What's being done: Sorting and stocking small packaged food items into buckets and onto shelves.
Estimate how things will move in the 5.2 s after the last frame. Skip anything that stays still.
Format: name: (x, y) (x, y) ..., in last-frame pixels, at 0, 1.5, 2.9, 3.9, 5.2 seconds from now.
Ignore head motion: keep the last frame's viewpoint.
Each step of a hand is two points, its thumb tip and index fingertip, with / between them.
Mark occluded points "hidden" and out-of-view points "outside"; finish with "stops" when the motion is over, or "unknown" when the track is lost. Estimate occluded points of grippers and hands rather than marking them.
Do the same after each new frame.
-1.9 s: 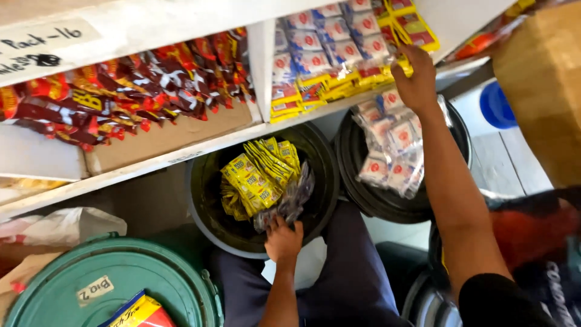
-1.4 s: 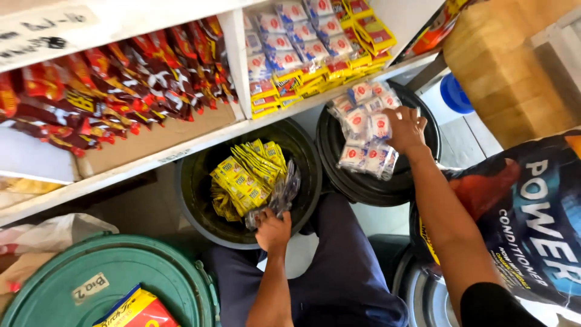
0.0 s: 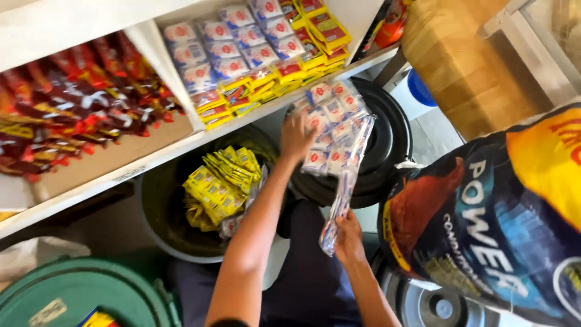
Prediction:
white sachet pack: (338, 211) (283, 193) (329, 24) (322, 10) (322, 10)
white sachet pack: hidden hidden hidden (308, 110) (323, 103)
white sachet pack: hidden hidden hidden (338, 126) (245, 272)
left hand: (318, 129)/(309, 117) (278, 207)/(270, 202) (277, 212)/(271, 192) (270, 244)/(268, 226) (243, 272)/(242, 259)
right hand: (337, 215)/(340, 203) (303, 24)/(305, 7) (324, 22)/(330, 7) (326, 141)/(349, 112) (308, 117)/(312, 104)

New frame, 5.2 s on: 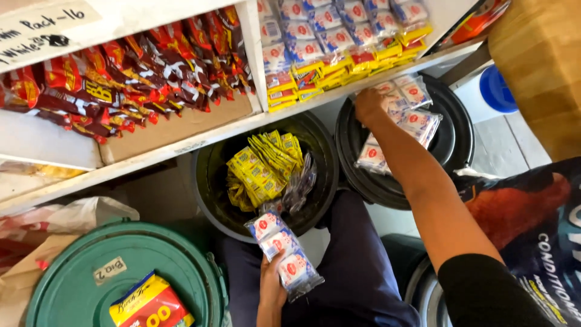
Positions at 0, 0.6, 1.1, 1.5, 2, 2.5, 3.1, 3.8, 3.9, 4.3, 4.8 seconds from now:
white sachet pack: (381, 95) (362, 162) (334, 289) (343, 209) (268, 42) (270, 40) (270, 35) stops
white sachet pack: (283, 253) (314, 235) (298, 271) (287, 255) (271, 254) (265, 249) (272, 247) (337, 96) (329, 40) (305, 22) (295, 25)
left hand: (282, 252)/(281, 240) (294, 223)/(311, 216) (291, 261)/(314, 242) (276, 250)/(290, 238) (259, 259)/(272, 238) (257, 259)/(271, 239) (268, 255)/(273, 233) (279, 234)/(274, 223) stops
right hand: (362, 109)/(368, 96) (367, 196)/(369, 195) (322, 277)/(344, 231) (339, 199)/(348, 178) (257, 46)/(264, 19) (259, 42)/(261, 22) (282, 98)/(288, 87) (339, 98)/(342, 92) (329, 44)/(334, 37) (300, 24)/(306, 3) (300, 31)/(308, 10)

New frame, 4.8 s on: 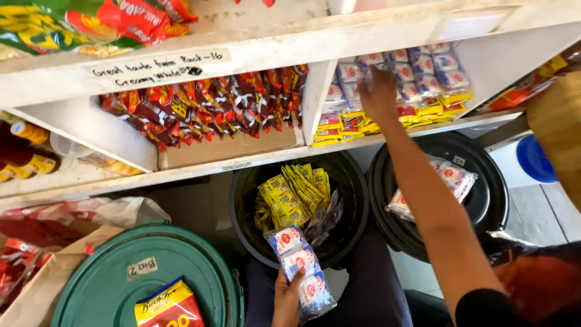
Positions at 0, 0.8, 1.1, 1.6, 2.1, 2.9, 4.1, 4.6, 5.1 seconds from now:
white sachet pack: (300, 271) (408, 108) (386, 79) (394, 81) stops
white sachet pack: (454, 182) (454, 182) (452, 187) (450, 195) (447, 201) (468, 291) outside outside (443, 217)
white sachet pack: (402, 200) (402, 200) (402, 200) (402, 200) (419, 189) (446, 260) outside (396, 323) (332, 296)
left hand: (303, 267)/(298, 257) (357, 236)/(330, 203) (330, 267)/(307, 241) (317, 269)/(305, 248) (399, 209)/(388, 191) (420, 276)/(424, 259) outside/(439, 321) outside/(391, 308) (335, 301)/(336, 288)
right hand: (358, 86)/(368, 71) (404, 117)/(419, 94) (383, 72)/(395, 54) (425, 112)/(440, 102) (435, 212)/(451, 223) (452, 314)/(455, 299) outside outside (453, 228)/(462, 211)

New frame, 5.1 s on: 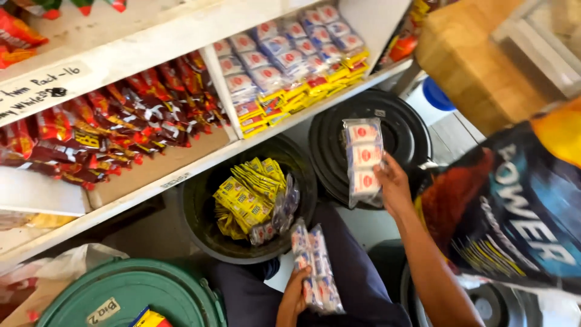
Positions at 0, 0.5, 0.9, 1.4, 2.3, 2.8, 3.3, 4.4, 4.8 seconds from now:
white sachet pack: (364, 160) (321, 55) (307, 47) stops
white sachet pack: (324, 268) (328, 267) (326, 262) (314, 223) (333, 197) (335, 49) (332, 41) (328, 35) (328, 35)
white sachet pack: (304, 265) (306, 260) (302, 254) (289, 217) (320, 197) (291, 91) (278, 84) (312, 121) (328, 78)
left hand: (309, 269)/(309, 258) (315, 278)/(309, 264) (312, 271)/(310, 254) (308, 235)/(294, 216) (331, 207)/(318, 192) (296, 97)/(275, 85) (285, 93)/(269, 84) (311, 136)/(298, 120) (330, 105)/(314, 86)
right hand: (376, 167)/(380, 150) (316, 47)/(318, 35) (318, 95)/(321, 85) (319, 234)/(313, 224) (337, 206)/(334, 196) (341, 50)/(345, 48) (319, 32)/(319, 23) (316, 158)/(329, 130) (325, 120)/(344, 95)

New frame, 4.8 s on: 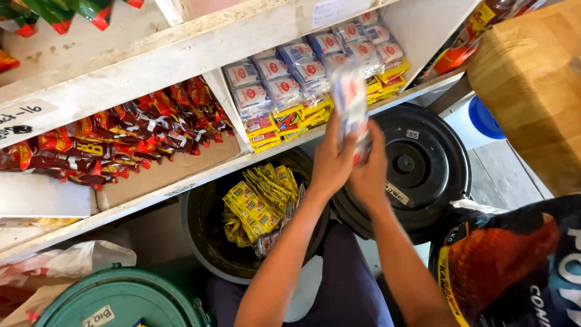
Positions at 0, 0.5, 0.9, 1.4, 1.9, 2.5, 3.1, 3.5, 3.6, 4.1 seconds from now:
white sachet pack: (350, 104) (385, 32) (382, 31) (390, 47) stops
bunch of white sachet packs: (299, 218) (299, 218) (299, 218) (299, 218) (299, 218) (299, 218) (307, 209) (306, 207) (305, 205) (303, 213)
left hand: (350, 134)/(334, 109) (335, 129)/(302, 77) (306, 144)/(273, 95) (304, 208)/(291, 186) (318, 283)/(317, 272) (282, 233)/(281, 232) (313, 231)/(297, 209) (301, 218)/(299, 202) (301, 219)/(299, 202) (299, 220)/(295, 207)
right hand: (343, 149)/(369, 122) (369, 44)/(401, 12) (375, 30)/(388, 14) (331, 193)/(336, 181) (337, 254)/(338, 249) (338, 256)/(339, 254) stops

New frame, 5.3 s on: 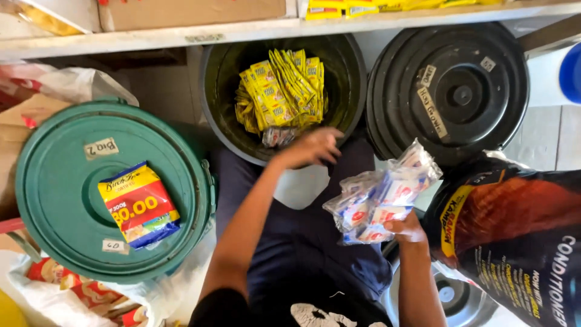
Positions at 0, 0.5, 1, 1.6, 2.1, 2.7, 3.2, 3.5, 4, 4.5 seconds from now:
bunch of white sachet packs: (383, 195) (396, 196) (394, 193) (402, 184) (386, 189) (358, 188) (348, 169) (333, 168) (332, 164) (328, 168)
white sachet pack: (281, 136) (290, 124) (296, 125) (314, 115) (385, 240) (324, 235) (304, 219) (297, 216) stops
left hand: (332, 146)/(335, 136) (298, 141)/(280, 121) (297, 129)/(288, 126) (301, 133)/(294, 135) (343, 250)/(330, 232) (318, 220)/(322, 185) (297, 222)/(303, 197) (281, 223)/(290, 202) (270, 222)/(281, 210) (284, 210)/(295, 205)
right hand: (388, 223)/(383, 187) (401, 228)/(399, 193) (399, 223)/(398, 190) (407, 207)/(401, 178) (388, 198)/(377, 177) (345, 222)/(358, 193) (323, 243)/(357, 210) (330, 229)/(337, 209) (319, 225)/(340, 198) (309, 232)/(321, 211)

